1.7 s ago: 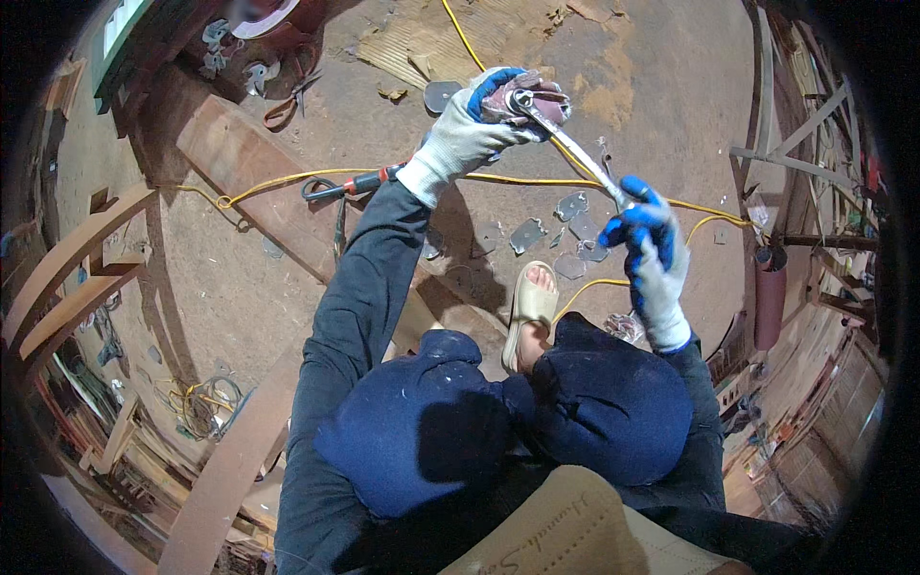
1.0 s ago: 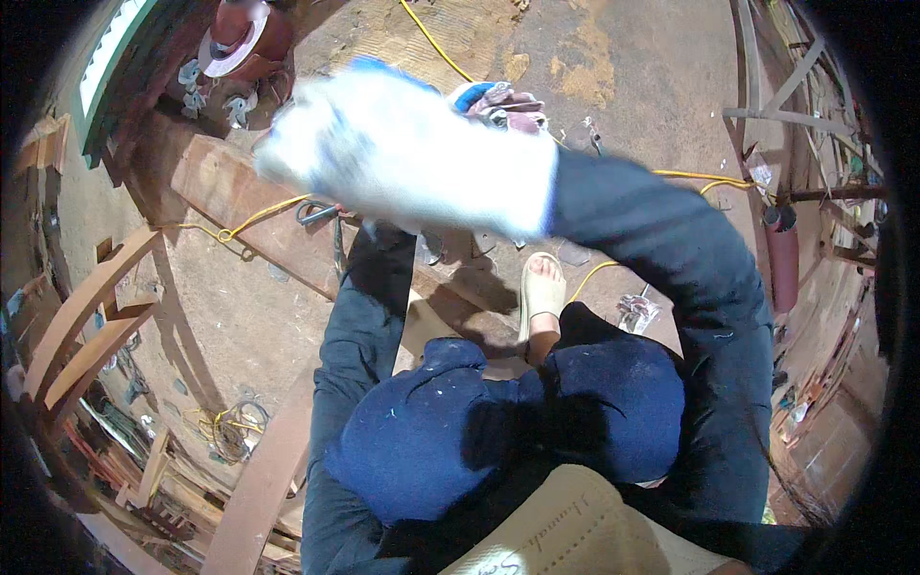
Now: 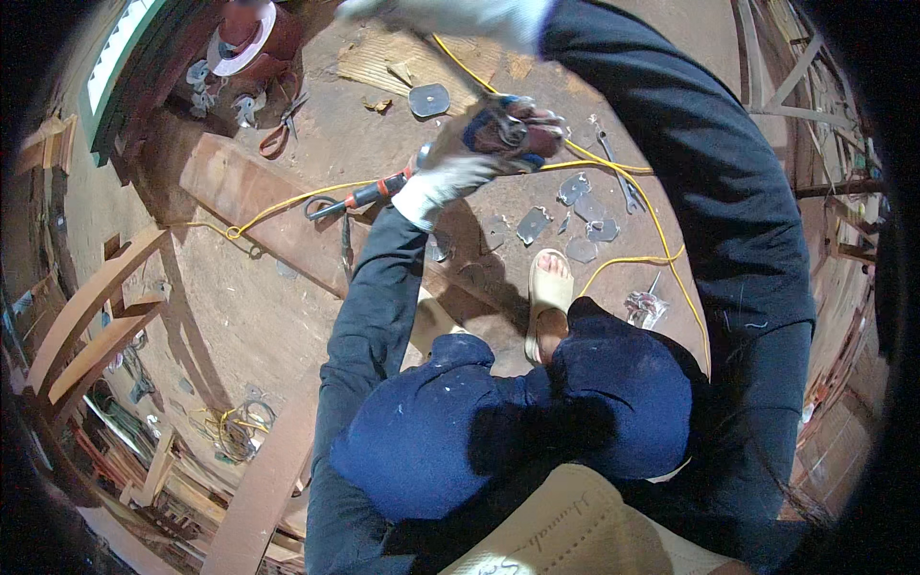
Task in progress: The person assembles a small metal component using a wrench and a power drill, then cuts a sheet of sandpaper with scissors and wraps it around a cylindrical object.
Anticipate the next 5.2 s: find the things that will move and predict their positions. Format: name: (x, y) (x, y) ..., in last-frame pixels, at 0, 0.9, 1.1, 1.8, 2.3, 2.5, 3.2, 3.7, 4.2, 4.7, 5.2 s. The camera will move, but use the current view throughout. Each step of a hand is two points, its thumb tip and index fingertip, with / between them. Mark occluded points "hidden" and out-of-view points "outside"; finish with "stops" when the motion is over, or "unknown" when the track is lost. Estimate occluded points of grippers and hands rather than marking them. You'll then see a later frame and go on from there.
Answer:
power drill with sandpaper flap head: (515, 131) (508, 111) (519, 128) (511, 125) (500, 96) (507, 100) (500, 105) (499, 106) (500, 103) (503, 99) (506, 106)
silver combination wrench: (460, 69) (571, 126) (571, 115) (566, 147) (564, 161) (641, 104) (552, 154) (540, 165) (518, 184) (564, 142) (566, 142)
left hand: (536, 165)/(532, 104) (527, 149)/(518, 85) (548, 167)/(537, 101) (526, 163)/(518, 97) (526, 123)/(499, 74) (532, 127)/(511, 62) (510, 131)/(496, 92) (514, 134)/(498, 94) (519, 130)/(497, 91) (522, 137)/(511, 97) (526, 143)/(514, 101)
right hand: (392, 11)/(385, 6) (617, 184)/(598, 164) (576, 53)/(551, 27) (518, 148)/(521, 133) (565, 128)/(560, 126) (679, 115)/(670, 85) (582, 236)/(572, 206) (571, 261)/(554, 225) (547, 262)/(542, 248) (618, 211)/(604, 200) (609, 185)/(591, 145)

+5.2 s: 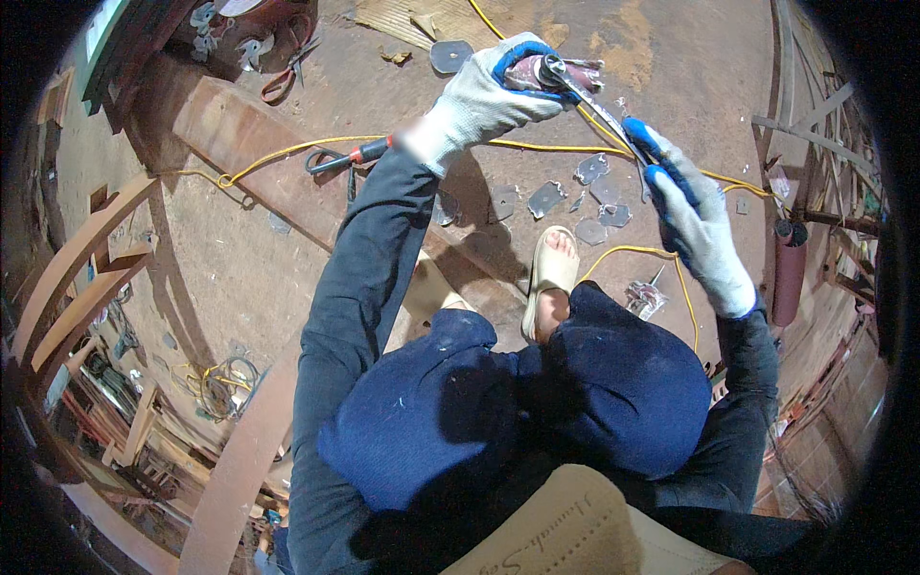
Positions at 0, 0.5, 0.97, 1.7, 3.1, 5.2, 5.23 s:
power drill with sandpaper flap head: (545, 73) (536, 53) (531, 50) (559, 56) (533, 56) (558, 148) (566, 149)
silver combination wrench: (607, 122) (583, 112) (584, 100) hidden (551, 82) (465, 60) (465, 60)
left hand: (562, 115)/(554, 70) (565, 74)/(533, 44) (556, 77)/(529, 44) (586, 119)/(575, 90) (556, 86)/(536, 54) (576, 183)/(570, 138) (576, 185)/(573, 137)
right hand: (647, 175)/(633, 130) (609, 182)/(612, 123) (625, 160)/(607, 111) (388, 161)/(358, 142) (613, 184)/(602, 168) (547, 2)/outside (532, 16)/(530, 4)

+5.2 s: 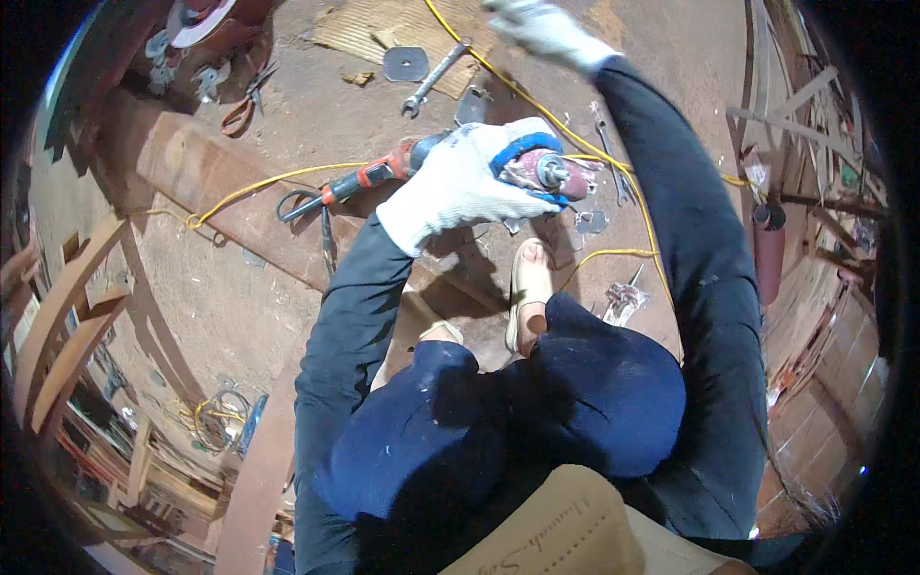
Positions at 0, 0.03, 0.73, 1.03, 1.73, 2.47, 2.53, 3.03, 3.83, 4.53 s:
power drill with sandpaper flap head: (543, 174) (552, 176) (551, 169) (551, 161) (532, 135) (566, 154) (569, 155) (556, 143) (524, 94) (525, 119)
silver combination wrench: (436, 78) (436, 78) (630, 153) (630, 212) (596, 181) (567, 146) (564, 144) (571, 219) (623, 70) (605, 99)
left hand: (563, 212)/(556, 162) (563, 214)/(559, 162) (552, 196)/(555, 136) (552, 193)/(562, 136) (549, 176)/(542, 117) (559, 193)/(551, 146) (549, 197)/(542, 151) (567, 165)/(557, 122) (561, 118)/(541, 86) (538, 194)/(499, 84)
right hand: (528, 7)/outside (510, 22)/(508, 8) (645, 194)/(634, 168) (632, 244)/(635, 215) (608, 217)/(602, 186) (349, 135)/(316, 97) (382, 206)/(356, 175) (532, 343)/(508, 340) (679, 33)/(656, 24) (637, 29)/(644, 53)

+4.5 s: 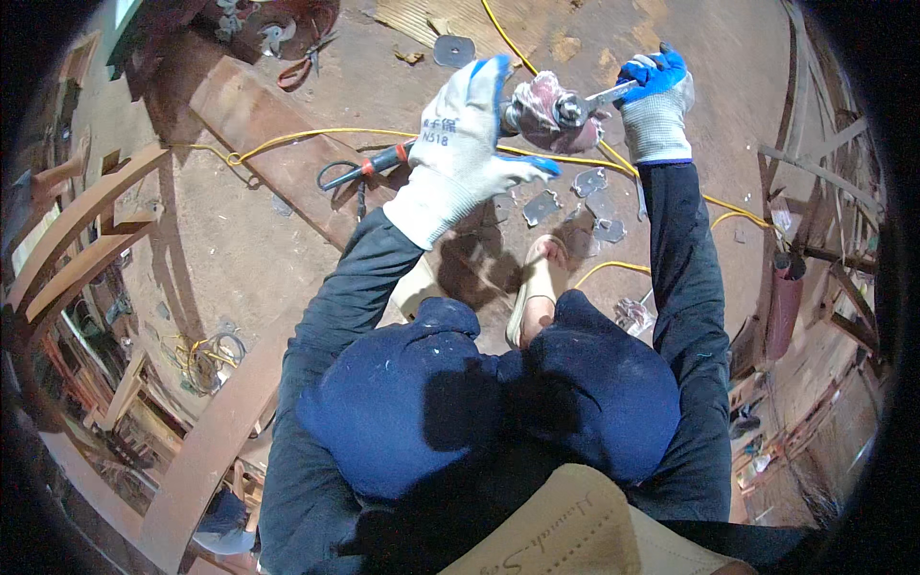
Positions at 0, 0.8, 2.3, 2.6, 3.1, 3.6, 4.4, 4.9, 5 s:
power drill with sandpaper flap head: (546, 114) (535, 95) (534, 82) (548, 97) (532, 54) (510, 34) (586, 102) (525, 52) (517, 49)
silver combination wrench: (615, 92) (599, 80) (599, 118) (614, 68) (528, 67) (599, 33) (595, 96) (558, 99) (520, 119)
left hand: (546, 177)/(517, 69) (535, 117)/(538, 93) (539, 110)/(537, 74) (554, 124)/(553, 90) (538, 94)/(534, 67) (538, 60)/(528, 39) (546, 128)/(557, 98) (526, 84)/(526, 59) (519, 83)/(525, 57)
right hand: (658, 39)/(662, 61) (646, 43)/(651, 62) (661, 197)/(657, 173) (654, 40)/(633, 31) (452, 196)/(449, 169) (681, 57)/(661, 42) (539, 214)/(501, 177) (604, 115)/(579, 105) (557, 129)/(557, 105)

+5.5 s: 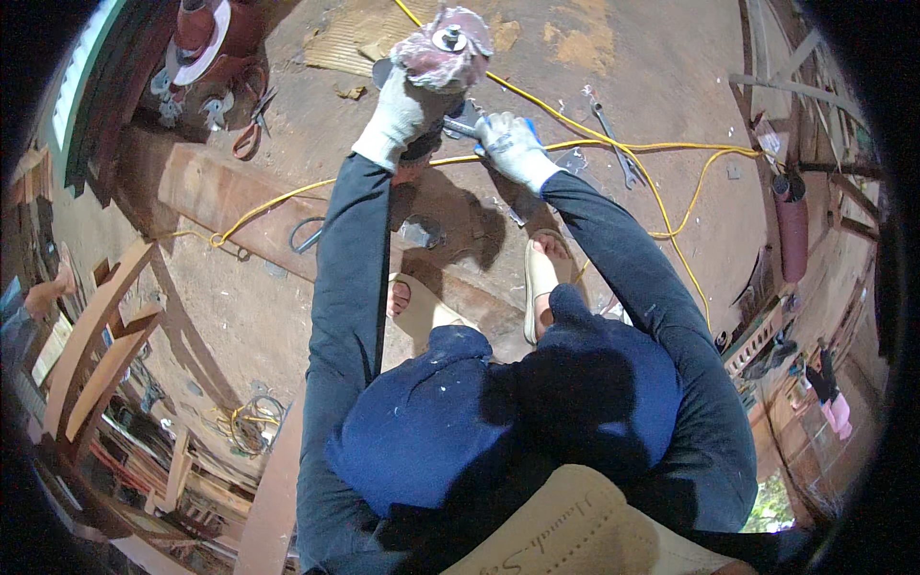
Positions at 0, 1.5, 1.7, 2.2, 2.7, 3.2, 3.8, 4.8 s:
power drill with sandpaper flap head: (441, 53) (496, 106) (499, 108) (500, 103) (499, 100) (512, 125) (524, 84) (451, 105)
silver combination wrench: (471, 132) (561, 153) (566, 155) (594, 138) (568, 149) (572, 87) hidden hidden
left hand: (461, 95)/(452, 68) (502, 132)/(493, 92) (506, 132)/(497, 98) (501, 128)/(493, 93) (499, 128)/(487, 86) (499, 138)/(497, 107) (515, 133)/(517, 95) (488, 128)/(481, 97)
right hand: (479, 147)/(484, 132) (592, 201)/(588, 195) (596, 196)/(594, 203) (618, 181)/(621, 176) (591, 200)/(590, 191) (578, 48)/(592, 26) (286, 106)/(322, 32) (228, 74)/(240, 69)

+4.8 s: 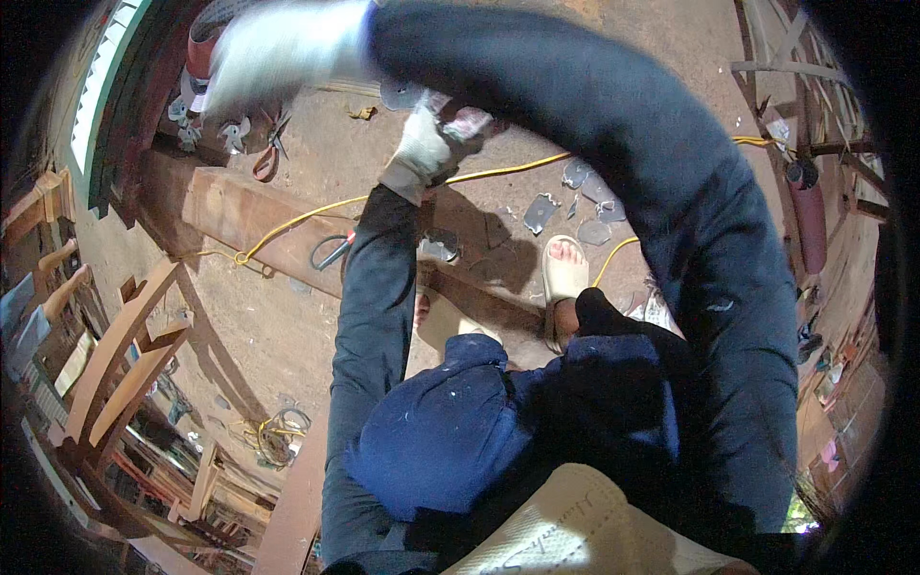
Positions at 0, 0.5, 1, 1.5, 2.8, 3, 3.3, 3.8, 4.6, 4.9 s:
power drill with sandpaper flap head: (460, 118) (468, 88) (462, 83) (514, 134) (443, 98) (467, 84) hidden hidden hidden hidden
silver combination wrench: hidden (557, 77) (436, 115) (554, 60) (492, 140) (479, 159) (453, 170) (469, 166) (471, 151) (501, 137)
left hand: (497, 139)/(489, 109) (502, 106)/(493, 81) (505, 116)/(495, 83) (522, 136)/(521, 107) (463, 131)/(455, 103) (495, 121)/(481, 82) unknown
right hand: (244, 101)/(255, 96) (644, 64)/(616, 62) (354, 221)/(332, 204) outside (342, 219)/(316, 207) (569, 174)/(570, 137) (490, 204)/(442, 191) (444, 237)/(434, 221) (422, 218)/(418, 196) (444, 212)/(420, 176)

